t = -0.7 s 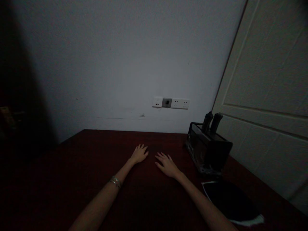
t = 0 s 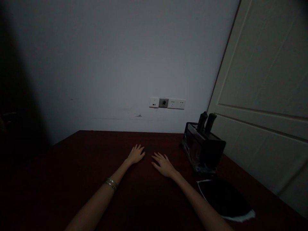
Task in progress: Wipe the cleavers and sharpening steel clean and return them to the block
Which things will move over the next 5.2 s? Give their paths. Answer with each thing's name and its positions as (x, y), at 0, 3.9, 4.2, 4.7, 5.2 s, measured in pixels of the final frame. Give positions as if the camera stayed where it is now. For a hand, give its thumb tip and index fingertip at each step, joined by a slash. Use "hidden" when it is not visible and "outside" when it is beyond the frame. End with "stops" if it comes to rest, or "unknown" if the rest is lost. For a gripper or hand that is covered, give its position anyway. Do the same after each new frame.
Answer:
black knife block: (203, 150) hidden hidden hidden (100, 144)

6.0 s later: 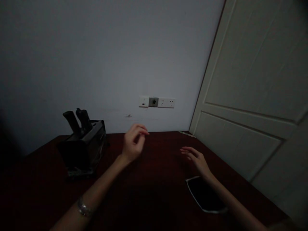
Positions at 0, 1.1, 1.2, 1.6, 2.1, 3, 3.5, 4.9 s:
black cloth with white edge: (205, 195) (210, 194) (209, 193) (181, 181) (89, 201) (56, 218) (53, 219) (51, 219)
left hand: (143, 134)/(148, 137) (193, 200)/(194, 198) (192, 198)/(192, 197) (161, 184)/(165, 184) (55, 207)/(71, 207) (39, 223)/(54, 204) (83, 206)/(91, 198) (136, 159)/(135, 152)
right hand: (186, 152)/(182, 149) (215, 179)/(209, 170) (214, 179)/(208, 170) (189, 168)/(187, 160) (111, 182)/(115, 169) (71, 217)/(78, 201) (117, 182)/(113, 179) (156, 162)/(155, 156)

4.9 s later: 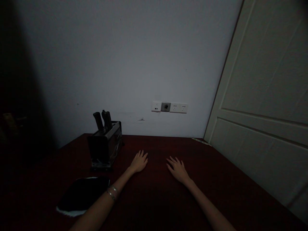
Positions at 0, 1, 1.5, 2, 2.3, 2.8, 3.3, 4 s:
left hand: (148, 159)/(147, 153) (147, 161)/(148, 155) (105, 123)/(111, 119) (94, 122)/(97, 116) (99, 124)/(102, 120) (99, 124)/(101, 122) (99, 124)/(101, 122) (98, 118)/(100, 114)
right hand: (168, 165)/(167, 159) (167, 166)/(167, 160) (169, 169)/(166, 163) (172, 172)/(167, 168) (170, 173)/(167, 168) (170, 172)/(167, 168) (169, 171)/(167, 167) (169, 169)/(167, 166)

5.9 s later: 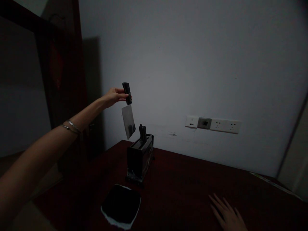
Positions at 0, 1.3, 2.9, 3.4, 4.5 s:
black cloth with white edge: (121, 206) (121, 206) (121, 206) (131, 207) (181, 156)
steel cleaver with black handle: (128, 116) (212, 162) (209, 178) (208, 183) (207, 193)
left hand: (129, 96)/(130, 94) (218, 163)/(220, 156) (192, 223)/(208, 228) (130, 200)/(128, 199) (174, 154)/(172, 154)
right hand: (213, 213)/(209, 203) (220, 164)/(208, 170) (216, 179)/(214, 191) (217, 192)/(217, 200) (216, 199)/(214, 212)

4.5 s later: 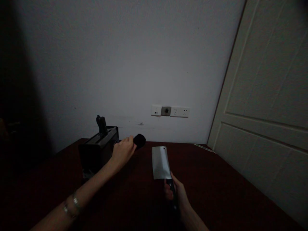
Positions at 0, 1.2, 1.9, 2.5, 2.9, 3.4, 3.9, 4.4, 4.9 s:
black cloth with white edge: (136, 142) (169, 160) (158, 146) (160, 155) (156, 147) (157, 149) (156, 151) (156, 150) (154, 148)
steel cleaver with black handle: (163, 169) (161, 155) (158, 172) (161, 175) (157, 173) (157, 174) (156, 175) (156, 175) (158, 173)
left hand: (133, 142)/(132, 142) (174, 168)/(174, 151) (164, 152)/(162, 138) (167, 162)/(167, 145) (162, 152)/(160, 138) (163, 153)/(161, 139) (162, 156)/(160, 142) (162, 152)/(159, 140) (159, 151)/(154, 138)
right hand: (169, 171)/(166, 182) (170, 171)/(165, 187) (167, 175)/(161, 191) (168, 175)/(161, 191) (166, 177)/(159, 193) (165, 176)/(161, 194) stops

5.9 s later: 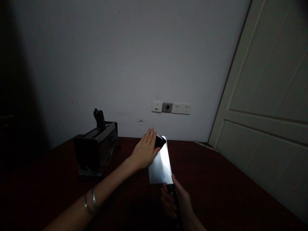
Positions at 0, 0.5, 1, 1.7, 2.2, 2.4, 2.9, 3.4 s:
black cloth with white edge: (155, 142) (162, 163) (160, 146) (161, 161) (160, 161) (160, 160) (158, 156) (157, 151)
left hand: (160, 148)/(156, 133) (166, 169)/(169, 154) (159, 151)/(171, 143) (168, 174)/(171, 154) (167, 176)/(168, 150) (168, 174)/(168, 148) (167, 170)/(166, 143) (163, 161)/(165, 142)

